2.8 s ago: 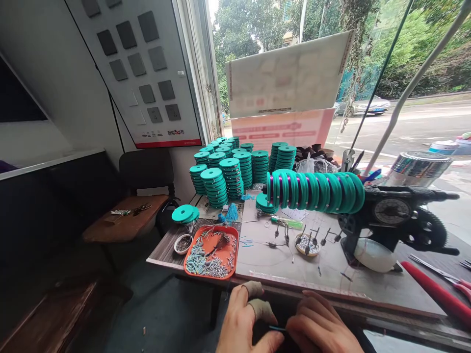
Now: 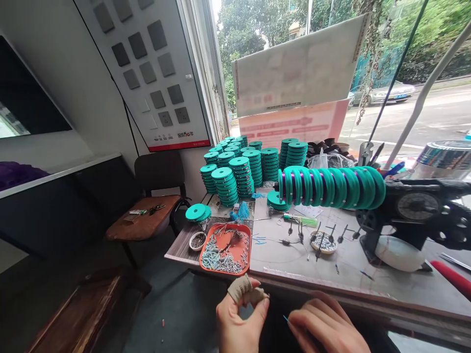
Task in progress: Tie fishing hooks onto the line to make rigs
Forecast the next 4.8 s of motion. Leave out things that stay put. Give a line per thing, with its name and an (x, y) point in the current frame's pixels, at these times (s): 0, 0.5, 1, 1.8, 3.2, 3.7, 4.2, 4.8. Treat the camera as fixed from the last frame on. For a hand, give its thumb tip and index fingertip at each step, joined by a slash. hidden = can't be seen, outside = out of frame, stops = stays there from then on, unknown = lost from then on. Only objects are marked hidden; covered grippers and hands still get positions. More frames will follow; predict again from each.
fishing line rig with dark sinker: (318, 253) (318, 253) (318, 253) hidden (337, 251) (341, 250) (361, 276) (366, 268)
small metal swivel connector: (267, 295) hidden hidden hidden hidden hidden (328, 305) (331, 293)
right hand: (296, 316)/(293, 329) (292, 317)/(291, 327) (295, 302)/(292, 313) (288, 271)/(292, 287) (356, 275)/(342, 289) (353, 274)/(344, 290) (338, 307)/(347, 332) (336, 292)/(335, 305)

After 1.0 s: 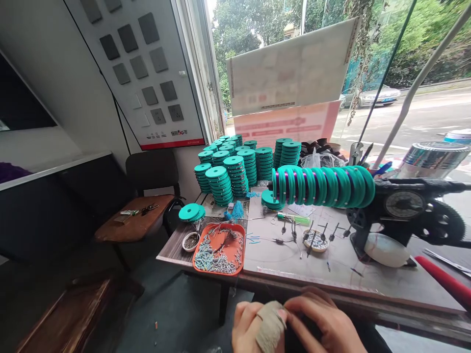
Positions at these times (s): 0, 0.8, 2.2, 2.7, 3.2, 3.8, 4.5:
fishing line rig with dark sinker: (309, 250) hidden (329, 250) (332, 249) (353, 277) (357, 268) (349, 262)
small metal swivel connector: hidden hidden hidden hidden (320, 304) (323, 292) hidden
left hand: (273, 314)/(280, 316) (262, 309)/(267, 306) (255, 304)/(266, 306) (258, 300)/(268, 306) unknown
right hand: (288, 302)/(285, 313) (282, 270)/(285, 287) (347, 273)/(334, 287) (344, 272)/(336, 288) (330, 306)/(338, 331) (328, 291)/(327, 304) (327, 300)/(333, 314)

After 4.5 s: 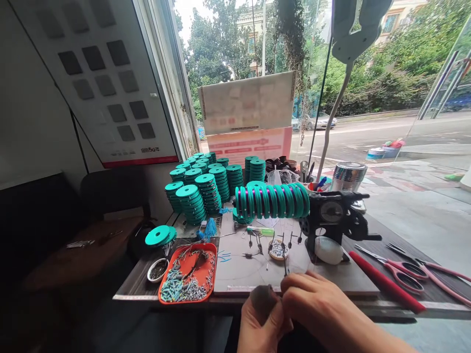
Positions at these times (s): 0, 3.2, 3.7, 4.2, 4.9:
fishing line rig with dark sinker: (286, 275) hidden hidden (264, 273) (280, 283)

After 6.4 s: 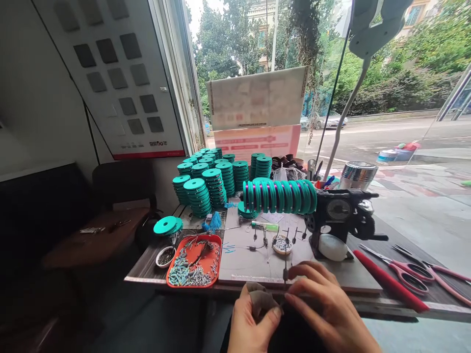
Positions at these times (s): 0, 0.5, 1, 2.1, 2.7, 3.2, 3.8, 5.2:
fishing line rig with dark sinker: (285, 275) hidden hidden (284, 272) hidden hidden (271, 241) hidden
left hand: (285, 305)/(282, 317) (262, 295)/(270, 297) (271, 299)/(278, 306) (291, 307)/(290, 314) (279, 300)/(277, 307) (270, 292)/(279, 288) (280, 292)/(286, 298) (286, 300)/(281, 306)
right hand: (286, 297)/(290, 307) (251, 264)/(256, 272) (242, 259)/(243, 254) (287, 335)/(292, 350) (269, 286)/(269, 295) (265, 263)/(265, 276) (277, 273)/(272, 275) (259, 288)/(260, 295)

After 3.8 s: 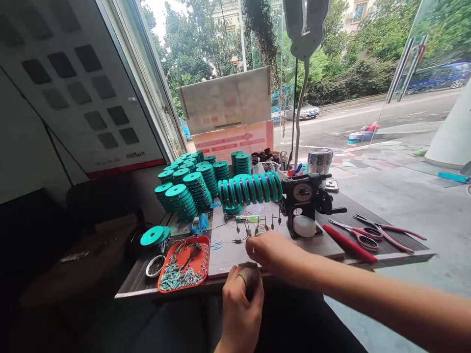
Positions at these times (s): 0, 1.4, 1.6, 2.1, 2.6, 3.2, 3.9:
fishing line rig with dark sinker: (249, 233) hidden hidden hidden (265, 264) stops
left hand: (259, 276)/(264, 280) (262, 281)/(260, 288) (255, 277)/(258, 283) (254, 282)/(263, 276) (274, 302)/(274, 300) (260, 307)/(269, 294) (272, 303)/(271, 307)
right hand: (256, 260)/(253, 263) (242, 277)/(243, 283) (246, 269)/(250, 280) (243, 258)/(239, 263) (293, 326)/(275, 327) (237, 279)/(245, 287) (285, 334)/(283, 346)

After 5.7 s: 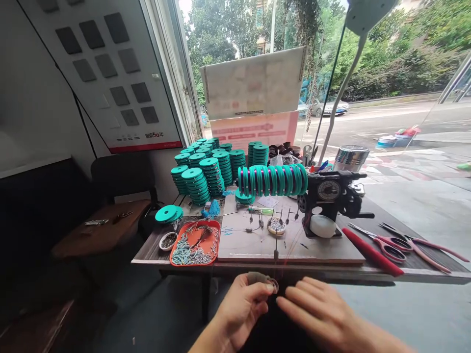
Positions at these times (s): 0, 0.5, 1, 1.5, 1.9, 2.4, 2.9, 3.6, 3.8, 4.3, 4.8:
left hand: (277, 291)/(274, 287) (264, 291)/(274, 286) (271, 289)/(266, 282) (268, 292)/(279, 290) (266, 283)/(271, 287) (276, 290)/(276, 295) (261, 283)/(268, 284) (275, 289)/(274, 300) (269, 294)/(280, 294) (255, 280)/(268, 278) (272, 291)/(262, 287)
right hand: (298, 306)/(280, 307) (261, 286)/(270, 298) (292, 302)/(275, 302) (272, 302)/(281, 322) (258, 260)/(254, 267) (289, 312)/(284, 326) (243, 260)/(242, 266) (285, 322)/(290, 338) (262, 294)/(266, 307) (238, 264)/(241, 267) (283, 307)/(269, 310)

